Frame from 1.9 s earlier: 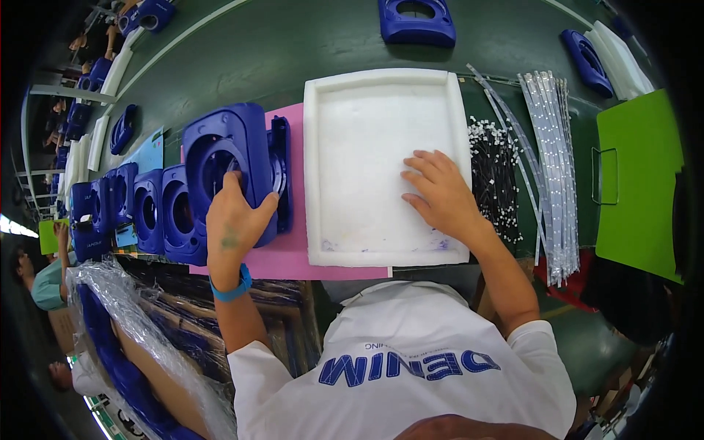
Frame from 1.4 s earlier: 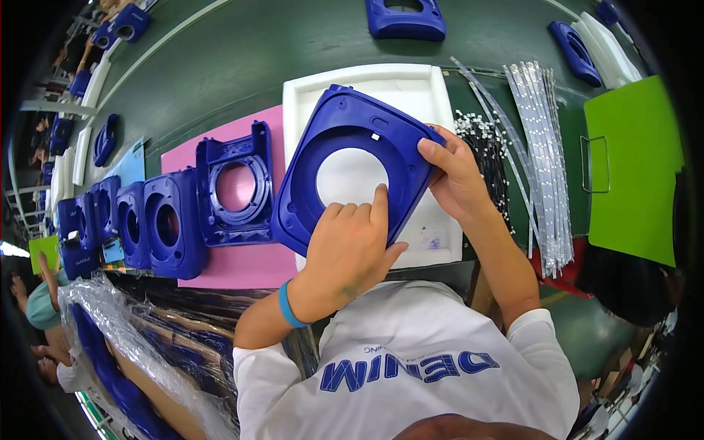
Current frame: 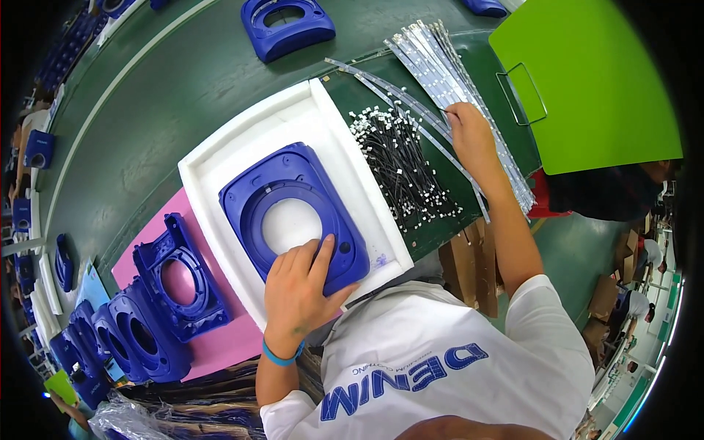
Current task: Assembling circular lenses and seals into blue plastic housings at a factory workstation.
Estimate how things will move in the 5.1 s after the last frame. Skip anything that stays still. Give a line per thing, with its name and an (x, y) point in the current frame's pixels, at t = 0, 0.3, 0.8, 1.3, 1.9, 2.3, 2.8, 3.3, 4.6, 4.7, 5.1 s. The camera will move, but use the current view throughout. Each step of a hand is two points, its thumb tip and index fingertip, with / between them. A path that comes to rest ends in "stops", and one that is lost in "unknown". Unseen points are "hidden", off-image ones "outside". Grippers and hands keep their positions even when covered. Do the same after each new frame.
white LED strip: hidden (442, 134) (448, 130) (446, 126) (433, 120) (225, 254) (232, 322) (242, 316) hidden hidden hidden
short black wire with white connectors: hidden hidden hidden hidden (443, 109) (318, 224) (321, 206) (359, 241) (300, 240) (301, 241) (292, 243)
right hand: (448, 117)/(447, 114) (436, 117)/(442, 115) (435, 117)/(440, 115) (433, 119)/(438, 117) (447, 119)/(446, 119) (313, 235)/(314, 229) (320, 206)/(307, 207) (346, 182)/(344, 177) (302, 245)/(301, 239) (302, 247)/(303, 241) (291, 245)/(293, 243)

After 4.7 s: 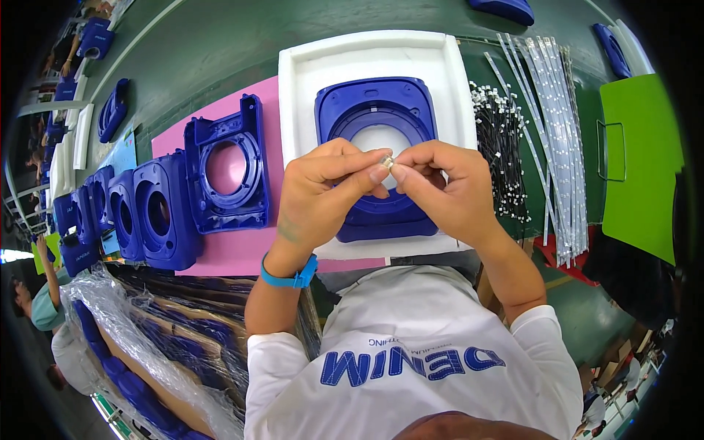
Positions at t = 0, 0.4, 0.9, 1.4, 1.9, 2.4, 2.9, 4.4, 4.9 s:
white LED strip: hidden hidden hidden hidden (289, 248) (288, 250) hidden (350, 207) (375, 207)
short black wire with white connectors: (398, 168) (390, 166) (383, 176) (395, 152) (385, 152) (386, 152) (371, 135) (378, 64) (379, 62)
left hand: (382, 172)/(389, 153) (374, 171)/(383, 153) (371, 187)/(379, 167) (362, 196)/(365, 178) (376, 198)/(377, 187) (372, 196)/(375, 186) (344, 154)/(343, 143) (353, 118)/(353, 114) (351, 122)/(358, 111)
right hand: (397, 175)/(399, 169) (389, 166)/(388, 167) (382, 181)/(381, 179) (396, 119)/(387, 110) (386, 114)/(380, 109) (391, 115)/(382, 114) (315, 75)/(354, 90) (407, 284)/(389, 275) (440, 151)/(435, 127)

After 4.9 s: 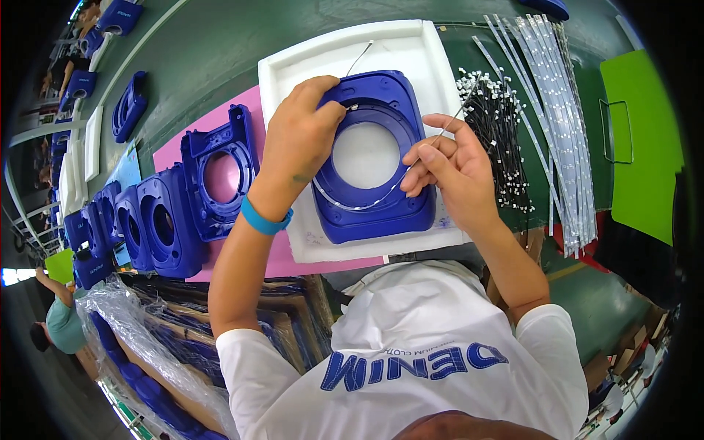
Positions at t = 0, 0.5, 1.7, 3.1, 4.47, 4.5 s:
white LED strip: (365, 207) (361, 202) (376, 210) (375, 204) (388, 203) (388, 203)
left hand: (337, 122)/(342, 110) (350, 111)/(353, 73) (363, 143)/(362, 113) (363, 101)/(371, 83) (351, 195)/(336, 191) (350, 195)/(336, 191)
right hand: (427, 145)/(423, 119) (430, 142)/(426, 117) (417, 163)/(405, 135) (428, 174)/(432, 167) (352, 109)/(358, 81) (352, 110)/(358, 82)

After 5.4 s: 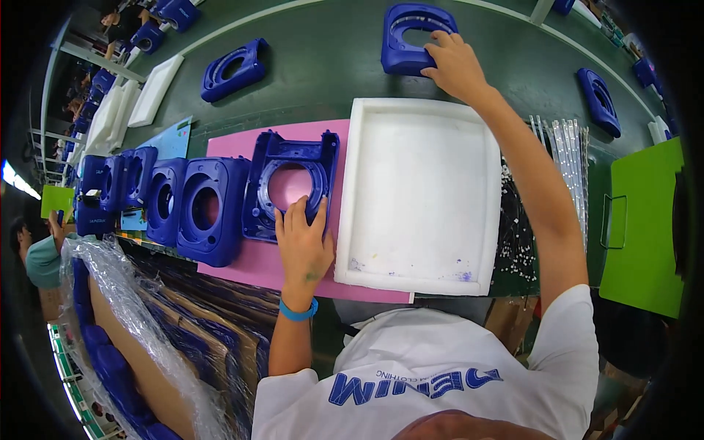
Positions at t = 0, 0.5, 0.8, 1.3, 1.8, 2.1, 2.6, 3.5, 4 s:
blue plastic housing: (419, 40) (446, 59) stops
blue plastic housing: (290, 187) (334, 165) (409, 183) (420, 210) stops
white LED strip: (418, 35) (444, 50) (444, 50) (444, 50) (444, 50) (444, 50) (444, 50) (444, 50) hidden
white LED strip: hidden hidden hidden hidden hidden hidden (564, 211) (550, 179) (389, 239)
short black wire with white connectors: hidden hidden hidden hidden (529, 193) (541, 197) (548, 198) (566, 201) (445, 191)
left hand: (326, 231)/(321, 201) (235, 205)/(285, 167) (335, 203)/(354, 183) (408, 284)/(427, 231) (421, 285)/(440, 247) (420, 287)/(434, 246) (427, 258)/(429, 240) (404, 175)/(401, 140) (340, 131)/(352, 96)
right hand: (426, 70)/(427, 50) (397, 138)/(390, 95) (464, 156)/(455, 132) (446, 181)/(462, 143) (529, 195)/(532, 198) (542, 190)/(543, 194) (559, 194)/(566, 194) (558, 196)/(557, 186) (445, 202)/(438, 201)

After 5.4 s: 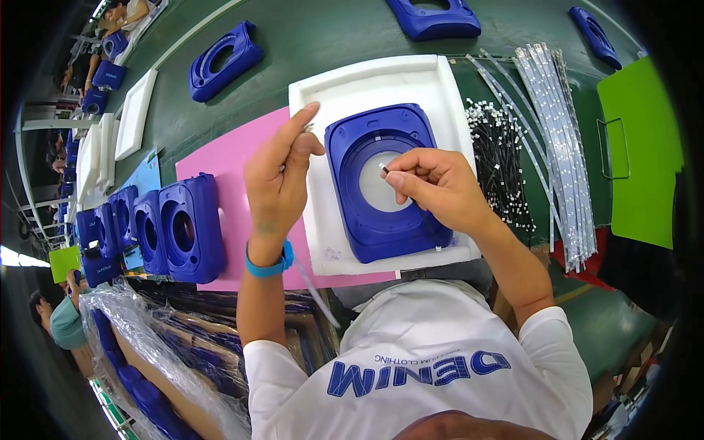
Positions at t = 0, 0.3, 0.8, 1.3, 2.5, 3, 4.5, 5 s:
white LED strip: (282, 236) (292, 262) hidden hidden hidden hidden hidden (287, 257)
short black wire with white connectors: (393, 176) (406, 223) (393, 182) (395, 180) (392, 176) (388, 174) (390, 187) (396, 180)
left hand: (307, 140)/(311, 107) (371, 193)/(373, 183) (376, 179)/(385, 171) (382, 181)/(388, 172) (379, 181)/(387, 165) (377, 182)/(383, 164) (373, 192)/(384, 176) (360, 200)/(366, 188)
right hand: (390, 178)/(384, 176) (378, 195)/(376, 194) (395, 183)/(392, 183) (396, 184)/(398, 186) (393, 181)/(392, 181) (388, 181)/(388, 179) (388, 191)/(386, 191) (391, 148)/(386, 142)

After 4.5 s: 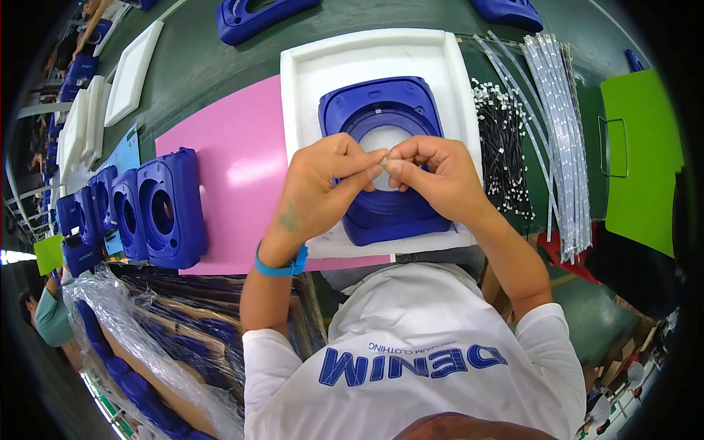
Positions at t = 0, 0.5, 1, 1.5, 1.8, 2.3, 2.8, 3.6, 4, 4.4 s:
white LED strip: hidden (274, 240) (281, 231) (284, 232) (283, 234) (280, 243) hidden hidden (305, 210) (371, 204)
short black wire with white connectors: (391, 164) (397, 158) (389, 151) (391, 152) (389, 149) (384, 148) (376, 129) (388, 63) stops
left hand: (372, 169)/(386, 152) (357, 178)/(364, 164) (367, 187)/(374, 175) (360, 172)/(361, 164) (353, 167)/(354, 158) (353, 164)/(354, 156) (340, 140)/(342, 130) (345, 131)/(361, 116) (353, 137)/(359, 124) (356, 126)/(361, 117)
right hand: (388, 168)/(385, 169) (391, 123)/(386, 116) (390, 113)/(386, 113) (393, 110)/(393, 112) (390, 111)/(390, 114) (392, 125)/(382, 115) (319, 77)/(364, 93) (350, 239)/(345, 228) (326, 272)/(326, 259) (390, 277)/(395, 265)

